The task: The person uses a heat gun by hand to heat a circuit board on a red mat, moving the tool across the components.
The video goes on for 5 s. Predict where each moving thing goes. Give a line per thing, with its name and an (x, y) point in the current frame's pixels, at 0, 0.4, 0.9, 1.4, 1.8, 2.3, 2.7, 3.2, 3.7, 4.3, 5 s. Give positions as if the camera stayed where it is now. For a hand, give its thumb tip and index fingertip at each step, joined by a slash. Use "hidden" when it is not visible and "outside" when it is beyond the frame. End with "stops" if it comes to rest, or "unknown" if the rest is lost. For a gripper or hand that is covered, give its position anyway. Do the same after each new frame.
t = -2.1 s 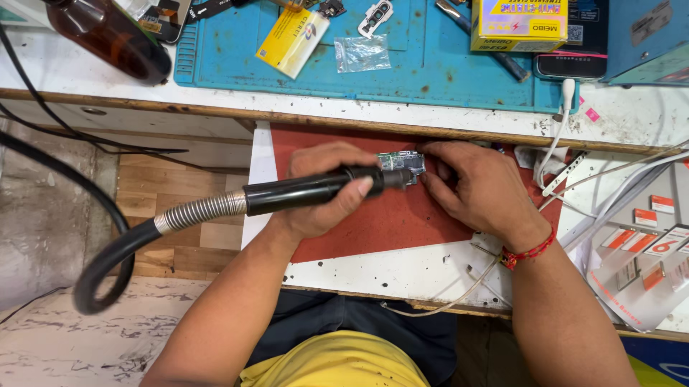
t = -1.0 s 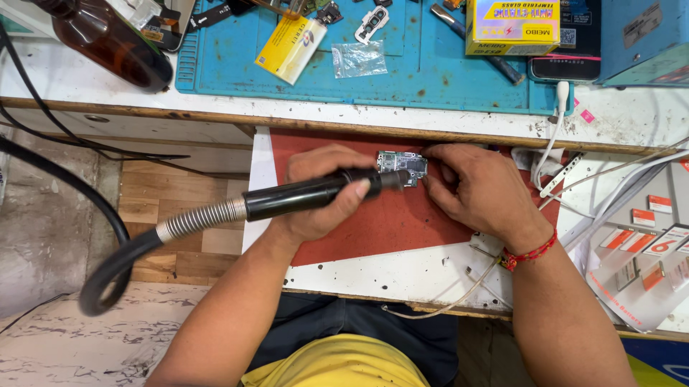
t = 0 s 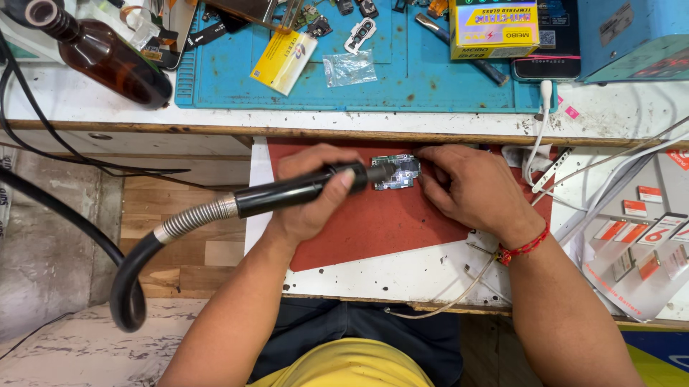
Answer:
black heat gun with hose: (296, 190) (303, 187) (300, 189) (303, 199) (284, 190) (268, 185) (283, 188) stops
left hand: (352, 176)/(357, 162) (358, 173)/(361, 154) (357, 178)/(364, 166) (360, 191)/(361, 172) (345, 177)/(353, 161) (328, 166)/(340, 153) (340, 170)/(347, 157) stops
right hand: (424, 176)/(420, 155) (419, 176)/(415, 155) (419, 178)/(416, 154) (420, 176)/(417, 156) (424, 176)/(421, 154) (421, 178)/(420, 156) (430, 164)/(427, 151) (427, 173)/(422, 154) (423, 178)/(418, 156) (437, 177)/(421, 150) (413, 188)/(409, 159)

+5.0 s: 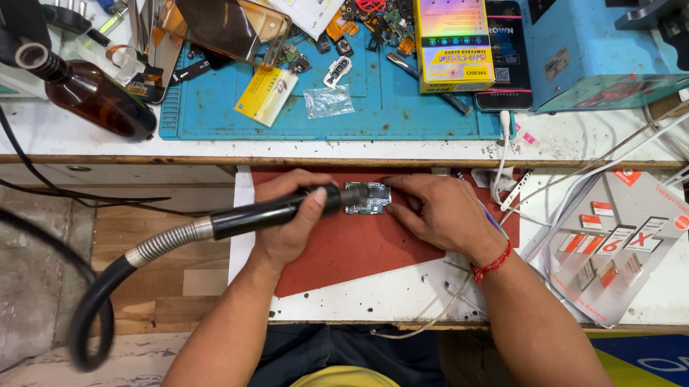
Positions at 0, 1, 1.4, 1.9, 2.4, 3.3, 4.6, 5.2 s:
black heat gun with hose: (269, 214) (281, 221) (279, 218) (281, 225) (270, 222) (275, 218) (282, 212) (252, 209)
left hand: (326, 196)/(331, 184) (334, 200)/(338, 188) (330, 197)/(333, 184) (330, 203)/(333, 190) (329, 204)/(332, 190) (326, 202)/(329, 189) (334, 195)/(337, 184) (298, 188)/(310, 176)

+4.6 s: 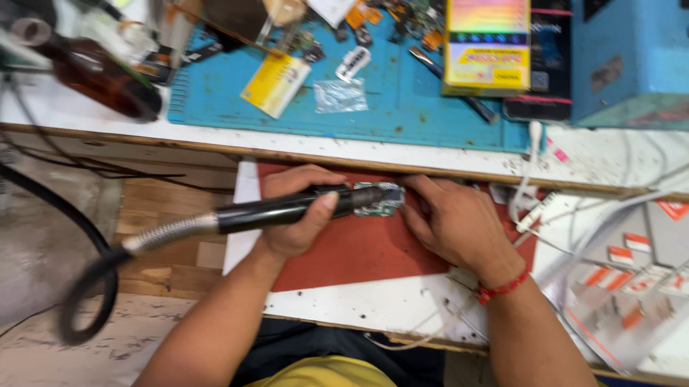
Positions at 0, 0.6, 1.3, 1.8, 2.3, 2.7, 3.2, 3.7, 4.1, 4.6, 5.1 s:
black heat gun with hose: (278, 211) (247, 205) (249, 204) (244, 201) (250, 203) (256, 213) (269, 209) (257, 205) (266, 211) (257, 206) (259, 209)
left hand: (335, 198)/(340, 184) (296, 187)/(313, 173) (305, 188)/(319, 176) (304, 186)/(318, 172) (307, 186)/(321, 173) (311, 199)/(323, 184) (326, 204)/(332, 189) (312, 188)/(324, 174) (317, 195)/(326, 179) (310, 190)/(321, 174) (314, 194)/(325, 178)
right hand: (406, 206)/(407, 183) (403, 204)/(401, 182) (404, 206)/(401, 183) (402, 206)/(401, 183) (402, 208)/(399, 184) (401, 208)/(398, 183) (400, 213)/(399, 185) (400, 208)/(400, 184) (420, 208)/(408, 195) (409, 238)/(380, 224) (402, 222)/(409, 217)

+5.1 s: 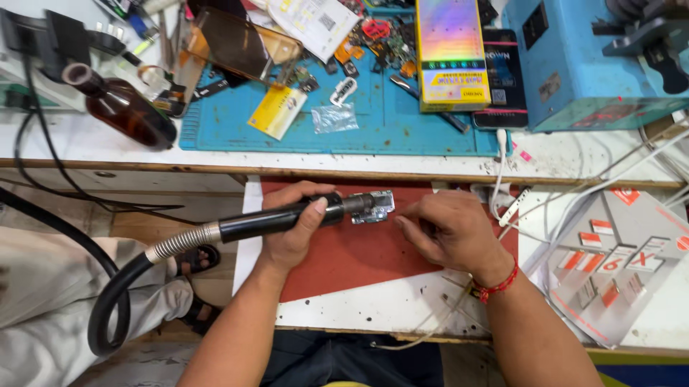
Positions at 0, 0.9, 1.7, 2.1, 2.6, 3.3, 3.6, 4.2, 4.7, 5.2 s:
black heat gun with hose: (277, 220) (284, 223) (281, 226) (281, 226) (288, 230) (290, 235) (282, 224) (291, 230) (294, 229) (289, 225)
left hand: (324, 204)/(332, 191) (330, 202)/(334, 191) (329, 208)/(335, 196) (324, 204)/(328, 192) (334, 211)/(336, 197) (338, 222)/(343, 207) (334, 211)/(337, 200) (339, 210)/(340, 194) stops
right hand: (400, 224)/(407, 218) (397, 218)/(394, 196) stops

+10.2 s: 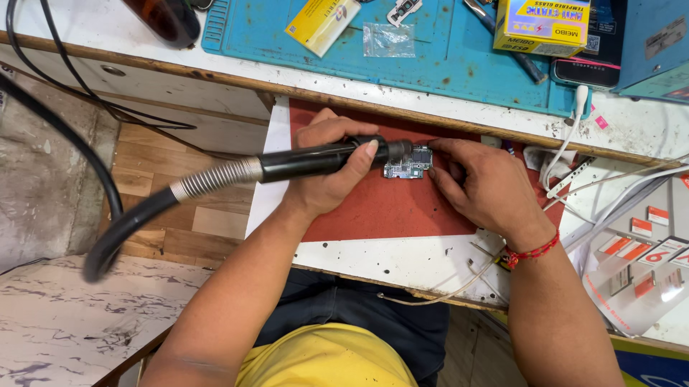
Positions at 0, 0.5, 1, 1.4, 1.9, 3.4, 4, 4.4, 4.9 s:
black heat gun with hose: (318, 160) (323, 170) (308, 197) (303, 195) (293, 188) (306, 196) (301, 194) (306, 203) (303, 201)
left hand: (379, 156)/(378, 139) (380, 160)/(378, 143) (364, 188)/(357, 159) (363, 190)/(358, 161) (355, 177)/(351, 159) (361, 181)/(352, 157) stops

